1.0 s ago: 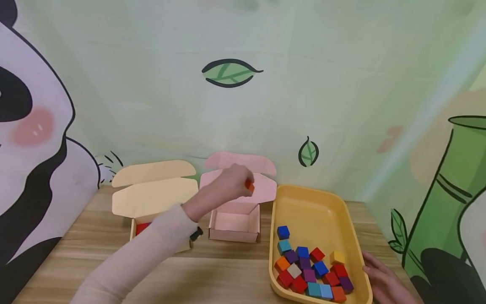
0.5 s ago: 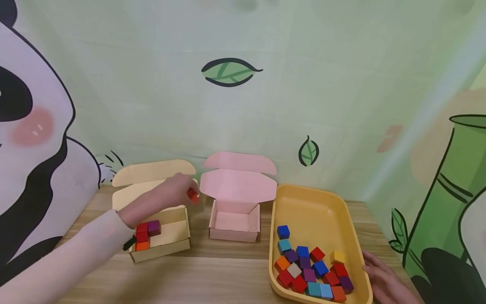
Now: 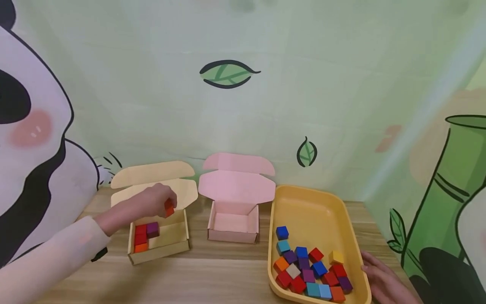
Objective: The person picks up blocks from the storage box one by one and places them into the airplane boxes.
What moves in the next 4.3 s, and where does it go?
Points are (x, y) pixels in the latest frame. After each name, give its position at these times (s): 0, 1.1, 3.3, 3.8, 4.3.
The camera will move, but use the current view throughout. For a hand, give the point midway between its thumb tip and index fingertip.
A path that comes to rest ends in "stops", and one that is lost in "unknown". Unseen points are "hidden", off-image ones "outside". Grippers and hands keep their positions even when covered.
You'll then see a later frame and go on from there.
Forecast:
orange block: (169, 208) (156, 240) (153, 238) stops
blue block: (282, 232) (282, 232) hidden hidden (294, 226)
left hand: (174, 206) (162, 232) unknown

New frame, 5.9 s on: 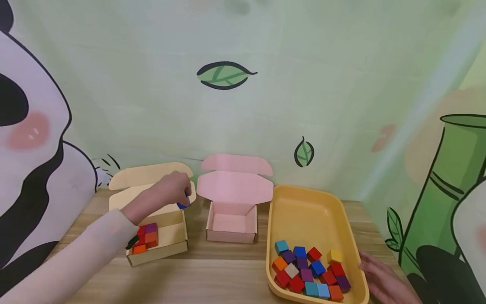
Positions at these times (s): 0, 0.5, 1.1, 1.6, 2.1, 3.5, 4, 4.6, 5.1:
blue block: (183, 204) (159, 223) (152, 243) (150, 247) stops
yellow block: (335, 256) (335, 256) (335, 256) (335, 256) (335, 256) hidden hidden hidden (339, 231)
left hand: (190, 197) (169, 216) (164, 236) (161, 241) (172, 233) (329, 255) unknown

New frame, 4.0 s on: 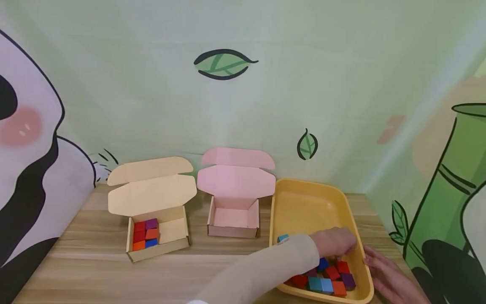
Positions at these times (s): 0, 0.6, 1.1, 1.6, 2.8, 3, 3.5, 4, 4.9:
yellow block: hidden hidden (342, 226) (318, 209) (224, 194) (209, 195) (173, 207) (171, 214) (169, 226)

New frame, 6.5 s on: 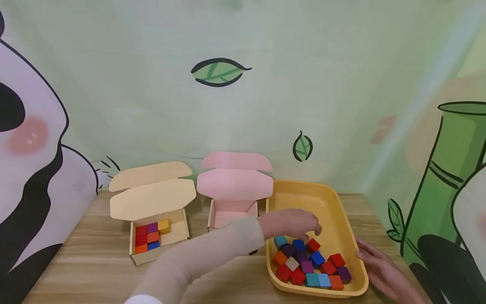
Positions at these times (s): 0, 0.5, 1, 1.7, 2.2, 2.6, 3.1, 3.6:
red block: (313, 246) hidden hidden (332, 211) (279, 198) (231, 194) (179, 209) (164, 229)

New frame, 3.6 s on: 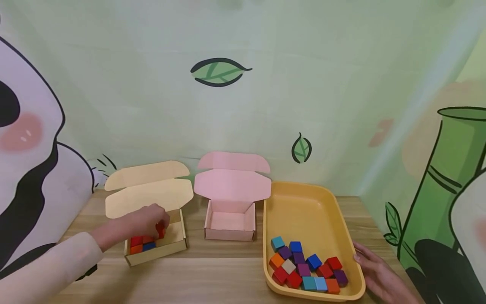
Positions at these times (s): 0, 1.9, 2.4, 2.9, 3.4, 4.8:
red block: (333, 264) (333, 264) (333, 264) (333, 264) (335, 264) (335, 232)
left hand: (166, 228) (186, 213) (266, 224) (314, 240) (325, 262) (327, 228)

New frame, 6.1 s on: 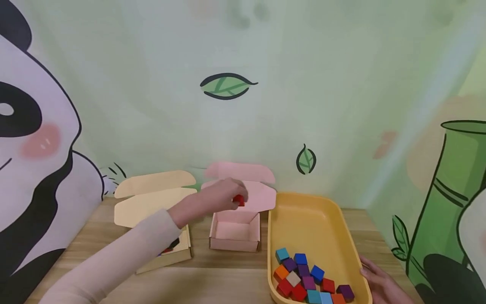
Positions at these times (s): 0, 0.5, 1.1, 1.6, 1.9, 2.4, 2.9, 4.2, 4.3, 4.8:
red block: (238, 200) (182, 218) (174, 235) (171, 245) (171, 245) (168, 247) stops
left hand: (240, 200) (188, 217) (183, 236) (180, 242) (180, 244) (178, 245) (180, 239) (334, 282) stops

